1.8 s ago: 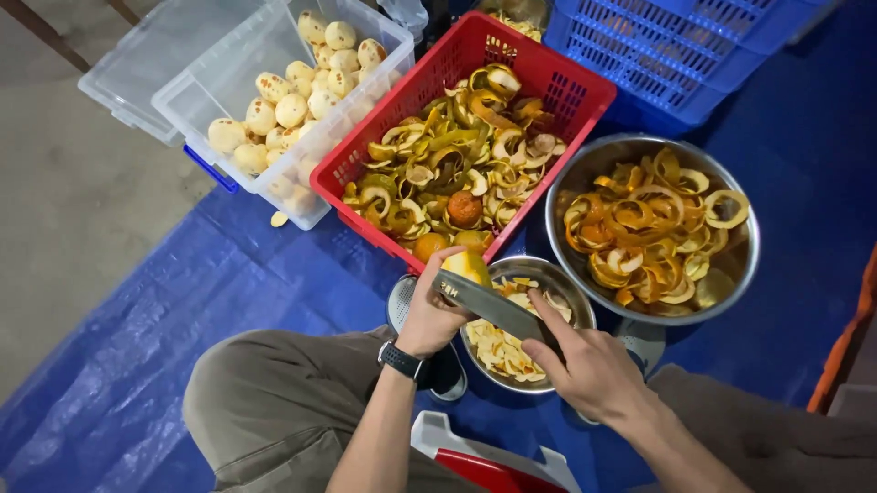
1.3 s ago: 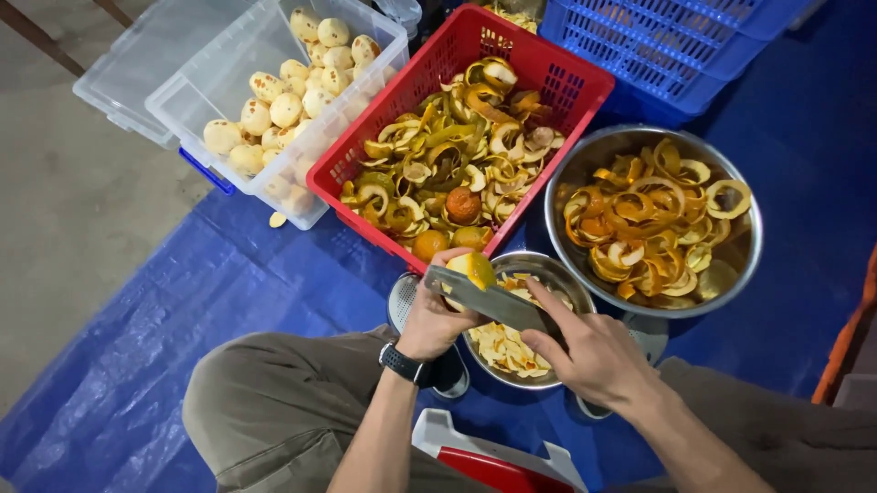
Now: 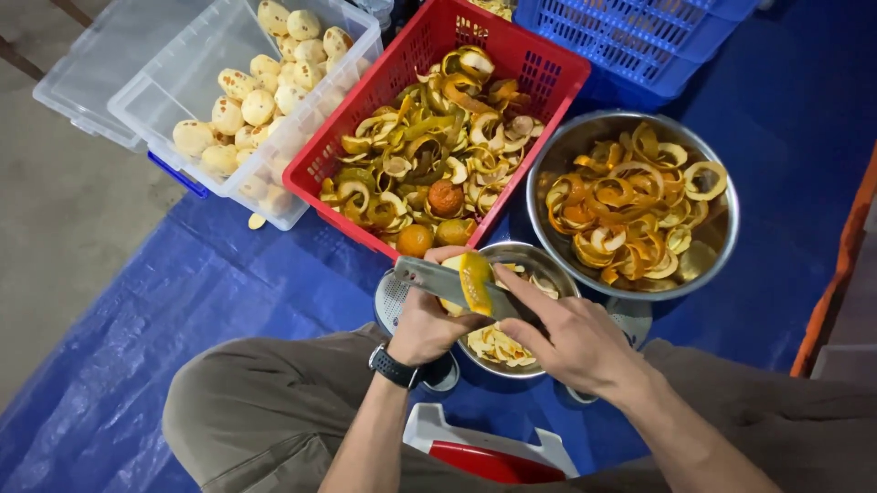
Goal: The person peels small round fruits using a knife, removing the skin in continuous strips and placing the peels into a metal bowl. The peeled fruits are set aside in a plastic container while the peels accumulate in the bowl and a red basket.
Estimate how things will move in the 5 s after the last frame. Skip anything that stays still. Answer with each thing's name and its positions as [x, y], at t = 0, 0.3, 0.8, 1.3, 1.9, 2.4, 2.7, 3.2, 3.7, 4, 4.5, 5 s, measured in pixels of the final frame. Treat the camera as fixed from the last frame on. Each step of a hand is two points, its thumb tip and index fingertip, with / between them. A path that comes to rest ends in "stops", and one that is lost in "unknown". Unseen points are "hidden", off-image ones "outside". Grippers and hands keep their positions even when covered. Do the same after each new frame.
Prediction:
knife with wooden handle: [480, 299] [471, 288] [494, 295] [475, 286] [497, 296] [484, 283] [514, 211] [471, 253] [466, 254] [468, 310] [469, 301] [481, 304]
small round citrus fruit: [463, 283] [466, 291] [455, 279] [460, 288] [468, 290] [475, 303] [459, 281] [442, 267] [451, 277] [442, 270] [453, 274] [451, 276]
yellow-green peel strip: [476, 283] [479, 291] [470, 285] [476, 294] [481, 300] [482, 306] [473, 181] hidden hidden hidden hidden hidden
left hand: [500, 317]/[470, 245] [501, 323]/[473, 243] [501, 309]/[466, 242] [508, 317]/[470, 250] [508, 320]/[480, 255] [517, 337]/[490, 266] [491, 307]/[453, 254] [457, 265]/[431, 240] [418, 250]/[445, 247] [412, 252]/[446, 255] [424, 253]/[449, 248] [419, 262]/[451, 248]
right hand: [506, 327]/[494, 270] [506, 320]/[493, 269] [523, 326]/[507, 271] [513, 321]/[496, 269] [527, 325]/[509, 275] [515, 298]/[496, 261] [500, 170]/[492, 200] [470, 251]/[466, 270] [469, 303]/[477, 255] [485, 338]/[489, 274] [487, 322]/[487, 270] [500, 335]/[495, 280]

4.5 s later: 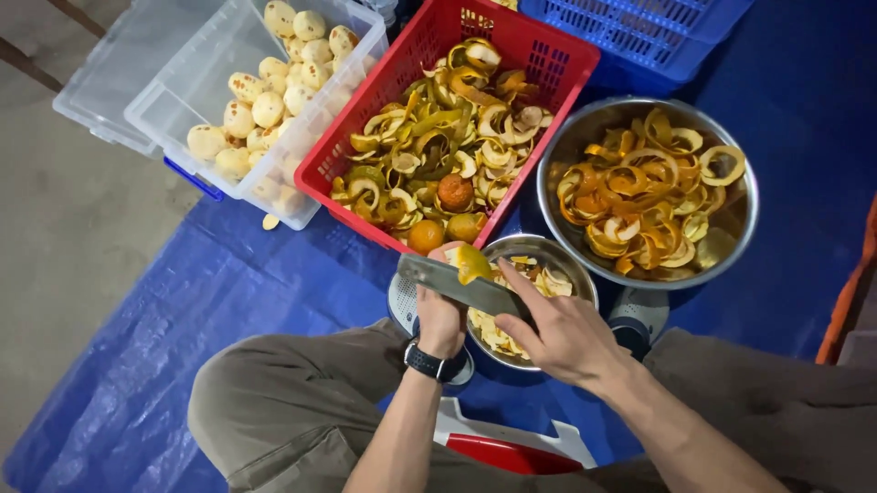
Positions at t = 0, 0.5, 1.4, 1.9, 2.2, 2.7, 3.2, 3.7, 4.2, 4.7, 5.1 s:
knife with wooden handle: [482, 294] [494, 297] [479, 279] [483, 278] [492, 287] [503, 256] [528, 314] [499, 198] [465, 278] [472, 283] [492, 294]
small round citrus fruit: [466, 268] [463, 270] [467, 273] [476, 274] [474, 277] [491, 292] [431, 272] [429, 267] [444, 258] stops
yellow-green peel strip: [473, 263] [473, 268] [475, 276] [482, 284] [481, 285] [495, 276] [499, 275] hidden hidden hidden hidden
left hand: [436, 248]/[461, 242] [431, 257]/[463, 242] [433, 260]/[471, 243] [448, 258]/[481, 253] [443, 253]/[477, 257] [474, 270]/[495, 269] [394, 256]/[425, 259] [391, 252]/[421, 257] [410, 250]/[439, 252] [423, 255]/[451, 250] [414, 250]/[446, 249]
right hand: [501, 315]/[499, 264] [514, 328]/[508, 273] [503, 314]/[493, 256] [507, 310]/[494, 264] [515, 315]/[506, 259] [521, 292]/[507, 254] [522, 299]/[515, 281] [502, 181]/[490, 208] [478, 301]/[483, 258] [481, 304]/[493, 256] [507, 319]/[516, 267]

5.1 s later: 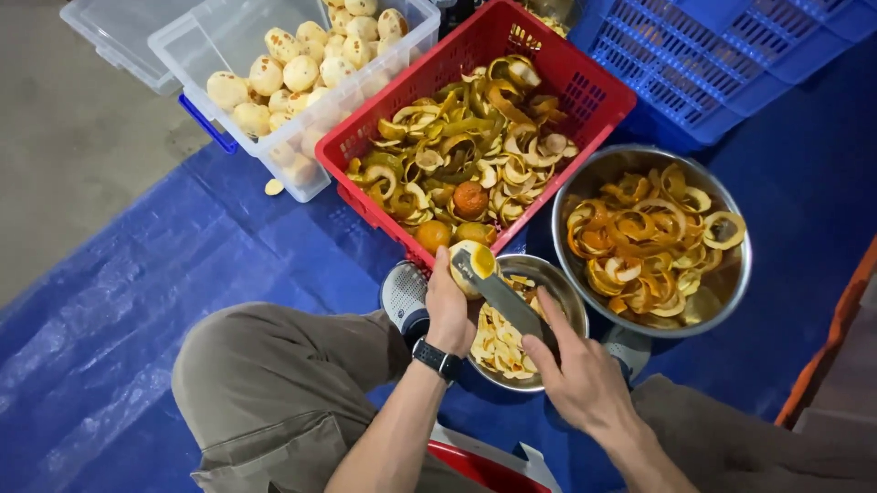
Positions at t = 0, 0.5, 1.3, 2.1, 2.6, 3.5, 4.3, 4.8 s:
knife with wooden handle: [515, 310] [548, 293] [509, 322] [504, 298] [556, 318] [524, 330] [572, 330] [552, 319]
small round citrus fruit: [471, 267] [491, 289] [475, 275] [473, 280] [515, 326] [490, 294] [520, 318] [490, 305]
left hand: [440, 249]/[470, 255] [466, 256]/[501, 270] [449, 261]/[445, 257] [441, 259]/[464, 255] [512, 285]/[523, 296] [474, 275]/[491, 275] [507, 293]/[529, 289] [481, 267]/[486, 292]
right hand: [529, 338]/[541, 287] [559, 316]/[543, 282] [523, 350]/[539, 293] [513, 327]/[522, 278] [558, 331]/[556, 288] [539, 358]/[551, 309] [574, 318]/[563, 279] [555, 320]/[563, 305]

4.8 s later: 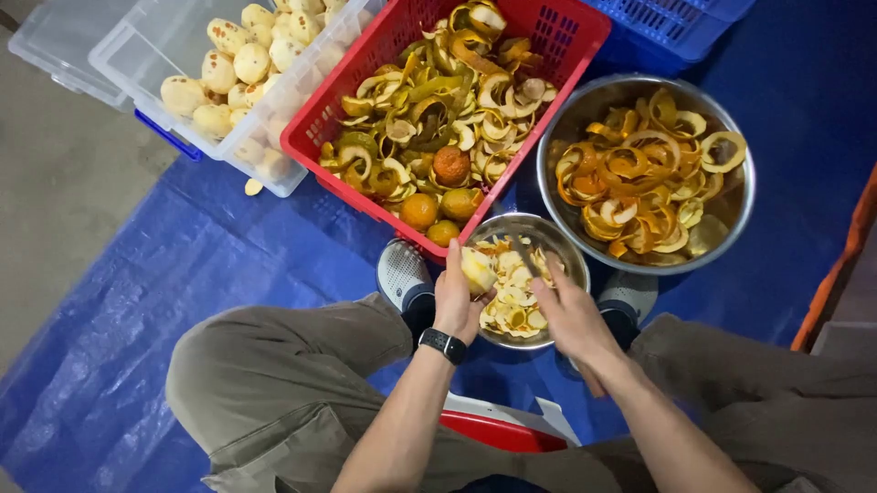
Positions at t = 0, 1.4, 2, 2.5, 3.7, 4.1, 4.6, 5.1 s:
knife with wooden handle: [537, 277] [548, 299] [496, 285] [493, 261] [492, 269] [488, 260] [507, 273] [527, 267]
small round citrus fruit: [474, 271] [472, 262] [472, 257] [476, 261] [469, 253] [472, 256] [467, 255] [488, 289]
left hand: [457, 235]/[470, 259] [440, 233]/[474, 257] [453, 247]/[464, 245] [475, 251]/[468, 238] [441, 241]/[449, 238] [446, 249]/[447, 238] [441, 235]/[468, 238] [487, 242]/[515, 273]
right hand: [538, 277]/[549, 260] [544, 280]/[542, 267] [505, 309]/[506, 261] [499, 274]/[508, 237] [511, 287]/[518, 255] [496, 276]/[508, 249] [517, 295]/[525, 259] [534, 274]/[527, 242]

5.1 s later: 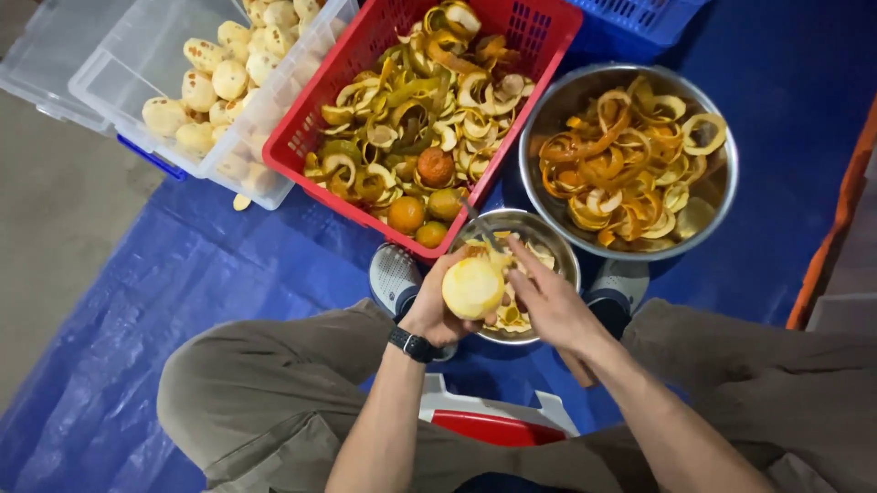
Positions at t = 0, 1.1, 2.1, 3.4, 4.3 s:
knife with wooden handle: [510, 263] [477, 265] [501, 293] [503, 294] [523, 271]
small round citrus fruit: [473, 288] [460, 271] [460, 277] [467, 269] [485, 314]
left hand: [468, 242]/[498, 270] [453, 252]/[460, 256] [460, 268]/[466, 262] [461, 269]/[464, 253] [471, 314]/[513, 284]
right hand: [517, 270]/[509, 238] [484, 287]/[495, 237] [521, 316]/[514, 263] [519, 317]/[522, 262] [539, 287]/[511, 254]

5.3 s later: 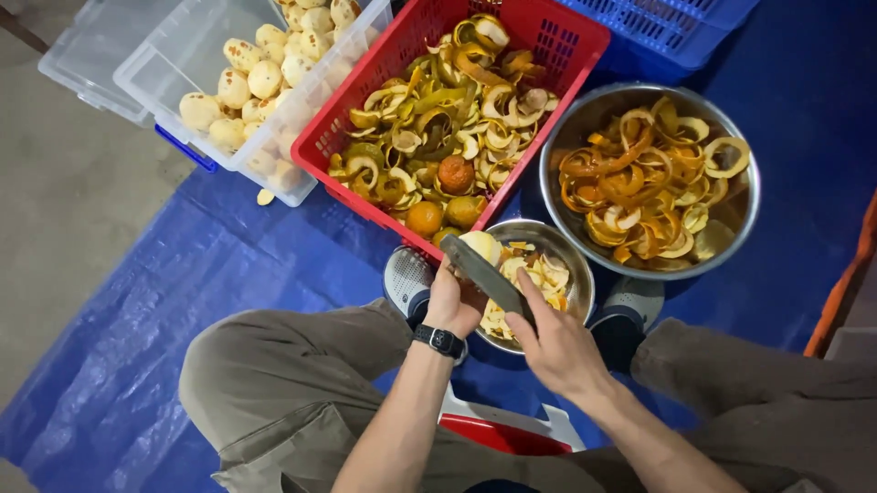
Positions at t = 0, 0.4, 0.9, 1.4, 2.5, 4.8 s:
knife with wooden handle: [502, 290] [507, 278] [528, 259] [552, 295] [508, 290] [617, 316]
small round citrus fruit: [476, 256] [489, 260] [505, 279] [482, 267] [486, 268] [325, 80]
left hand: [462, 243]/[483, 247] [470, 247]/[490, 250] [503, 269]/[513, 261] [474, 252]/[488, 262] [472, 252]/[480, 265] [350, 89]/[327, 80]
right hand: [510, 316]/[518, 269] [517, 301]/[530, 254] [539, 279]/[539, 229] [555, 283]/[546, 263] [514, 304]/[513, 262] [601, 319]/[594, 290]

